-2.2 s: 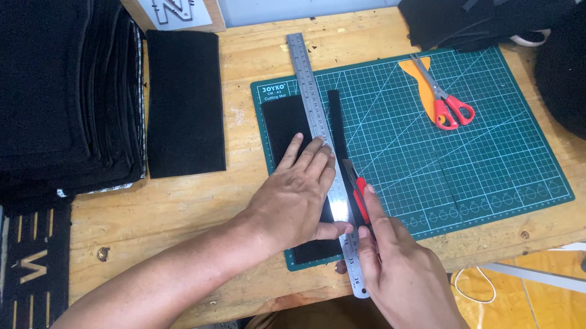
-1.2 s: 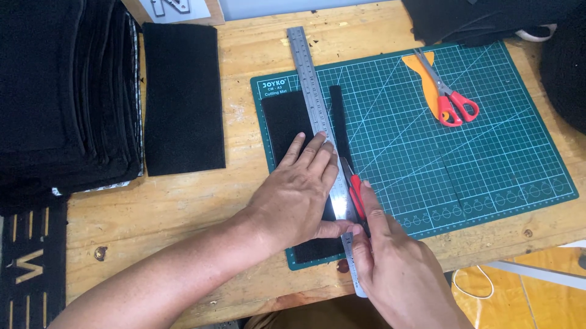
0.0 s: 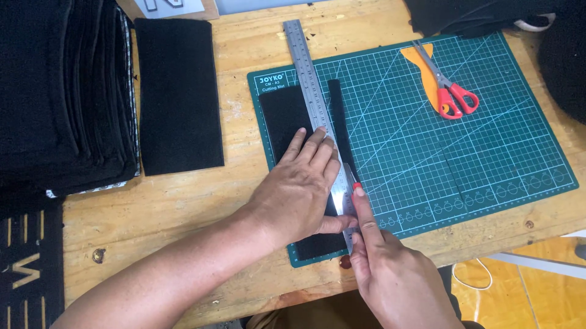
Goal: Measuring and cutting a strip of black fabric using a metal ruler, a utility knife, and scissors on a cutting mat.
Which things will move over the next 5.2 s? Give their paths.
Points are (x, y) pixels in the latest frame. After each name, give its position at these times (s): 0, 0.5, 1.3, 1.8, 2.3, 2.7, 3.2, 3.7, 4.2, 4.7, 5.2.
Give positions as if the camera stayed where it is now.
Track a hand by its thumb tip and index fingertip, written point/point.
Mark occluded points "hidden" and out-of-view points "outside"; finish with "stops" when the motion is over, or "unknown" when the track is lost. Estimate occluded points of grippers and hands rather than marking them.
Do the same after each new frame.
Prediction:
red utility knife: (356, 187) (361, 198) (369, 223) (373, 236) (378, 251) (382, 261) (386, 273) (418, 217) (455, 155) (479, 152) (479, 152)
thin black fabric strip: (345, 152) (345, 152) (345, 152) (345, 152) (345, 152) (345, 152) (345, 152) (345, 152) (345, 152) (402, 151) (436, 143)
left hand: (360, 230)/(337, 155) (362, 228)/(337, 155) (359, 225)/(335, 153) (359, 225)/(335, 155) (358, 225)/(335, 151) (358, 225)/(335, 151) (359, 224)/(336, 149) (358, 222)/(338, 150) (357, 226)/(335, 157) (356, 228)/(335, 155) (364, 215)/(339, 147)
right hand: (353, 246)/(358, 193) (361, 259)/(364, 207) (373, 287)/(373, 234) (377, 295)/(377, 249) (386, 303)/(382, 259) (390, 314)/(383, 272) (392, 324)/(391, 275) unknown

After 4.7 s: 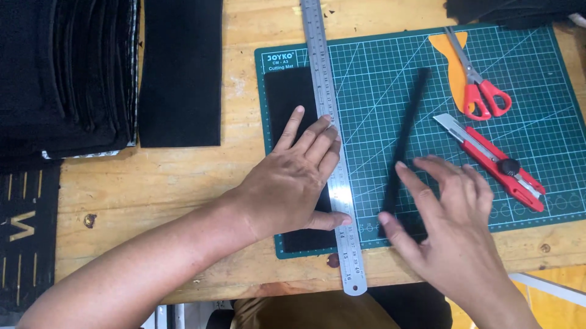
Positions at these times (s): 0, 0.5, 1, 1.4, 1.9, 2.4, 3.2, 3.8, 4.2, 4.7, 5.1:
metal ruler: (332, 140) (332, 140) (332, 140) (357, 128) (380, 128) stops
wide black fabric piece: (299, 157) (299, 157) (299, 157) (312, 162) (313, 160) (318, 161) (316, 185) (329, 186) (325, 178) (315, 182) (318, 179)
thin black fabric strip: (400, 151) (440, 146) (450, 106) stops
red-handled scissors: (476, 79) (476, 79) (476, 79) (476, 79) (476, 79) (476, 79) (476, 79) (476, 79) (474, 72) (486, 56) (474, 37)
orange plastic scraper: (456, 71) (456, 71) (456, 71) (456, 71) (456, 71) (456, 71) (456, 71) (456, 71) (456, 71) (467, 62) (478, 63)
left hand: (350, 226)/(337, 146) (356, 215)/(341, 139) (304, 110)/(279, 66) (304, 110)/(289, 76) (305, 95)/(291, 56) (298, 86)/(292, 59) (338, 90)/(337, 82) (313, 87)/(319, 83) (312, 84)/(304, 78) (315, 84)/(307, 81) (316, 82)/(306, 79)
right hand: (382, 224)/(398, 169) (432, 139)/(426, 106) (327, 158)/(325, 119) (354, 145)/(341, 119) (350, 128)/(349, 94) (356, 117)/(351, 111) (360, 105)/(351, 114) (430, 60)/(421, 53) (453, 74)/(480, 61) (484, 65)/(494, 79) (454, 60)/(450, 42)

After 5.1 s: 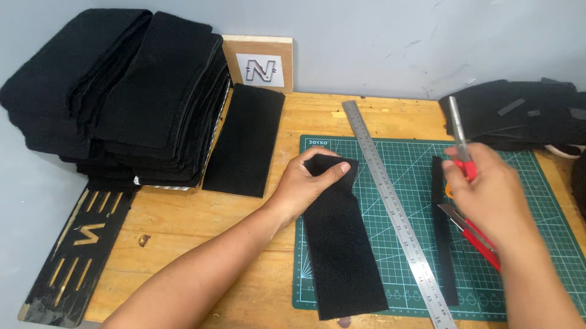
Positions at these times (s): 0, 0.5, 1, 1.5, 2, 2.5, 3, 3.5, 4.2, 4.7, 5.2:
wide black fabric piece: (341, 238) (341, 244) (344, 255) (349, 255) (344, 245) (343, 240) (345, 245) stops
red-handled scissors: (463, 154) (413, 171) (404, 190) (411, 181) (396, 170) (382, 192) (375, 196) stops
left hand: (346, 166)/(339, 163) (350, 171)/(349, 160) (367, 184)/(368, 175) (362, 188)/(353, 179) (351, 170)/(339, 169) (352, 173)/(337, 168) (353, 177)/(338, 171) (355, 179)/(341, 174) stops
right hand: (450, 167)/(447, 154) (384, 190)/(386, 171) (379, 187)/(381, 187) (390, 177)/(382, 175) (397, 203)/(387, 169) (376, 227)/(371, 194) (371, 225)/(364, 196) (371, 224)/(367, 197) (371, 229)/(366, 201) stops

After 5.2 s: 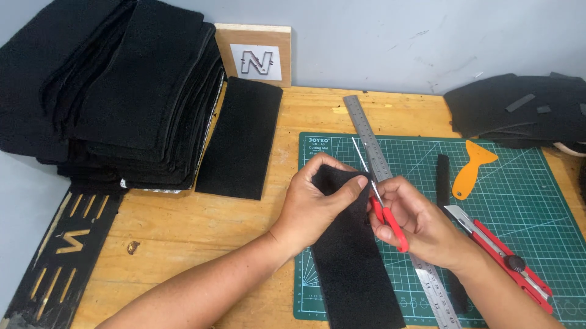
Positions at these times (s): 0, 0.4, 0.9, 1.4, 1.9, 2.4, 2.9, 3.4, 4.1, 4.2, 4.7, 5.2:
right hand: (376, 233)/(371, 204) (378, 233)/(372, 203) (370, 235)/(377, 196) (370, 231)/(379, 192) (367, 231)/(378, 191) (366, 230)/(376, 194) (376, 239)/(373, 208) stops

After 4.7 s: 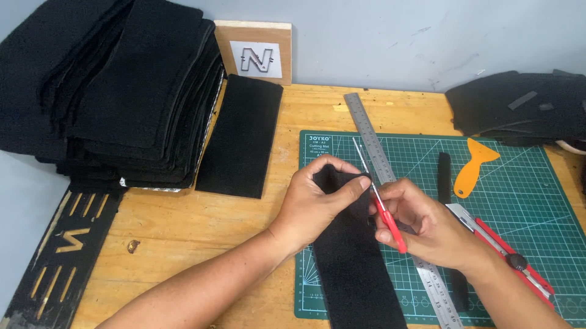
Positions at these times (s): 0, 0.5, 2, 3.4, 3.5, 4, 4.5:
wide black fabric piece: (353, 253) (349, 253) (337, 256) (332, 257) stops
red-handled scissors: (378, 197) (379, 199) (387, 204) stops
left hand: (366, 183)/(360, 172) (365, 184)/(359, 173) (373, 190)/(365, 185) stops
right hand: (376, 236)/(374, 206) (378, 236)/(375, 208) (394, 246)/(388, 215) (398, 247)/(390, 218) stops

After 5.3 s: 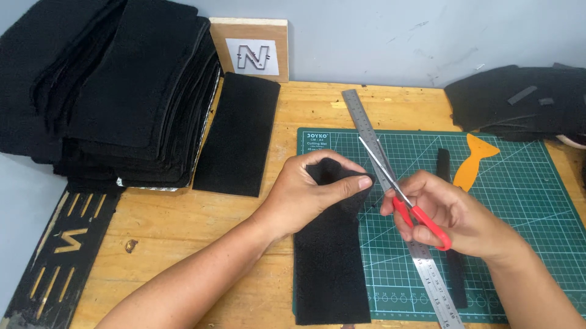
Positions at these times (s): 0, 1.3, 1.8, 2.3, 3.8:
wide black fabric piece: (329, 243) (343, 242) (342, 242) (344, 248) (297, 221)
red-handled scissors: (401, 195) (378, 189) (377, 185) (382, 182) (367, 202)
left hand: (367, 180)/(362, 174) (362, 169)/(354, 158) (361, 169)/(355, 158) (359, 175)/(360, 155) (345, 162)/(350, 161)
right hand: (414, 236)/(397, 203) (375, 231)/(374, 198) (374, 223)/(377, 193) (378, 223)/(382, 184) (370, 241)/(362, 209)

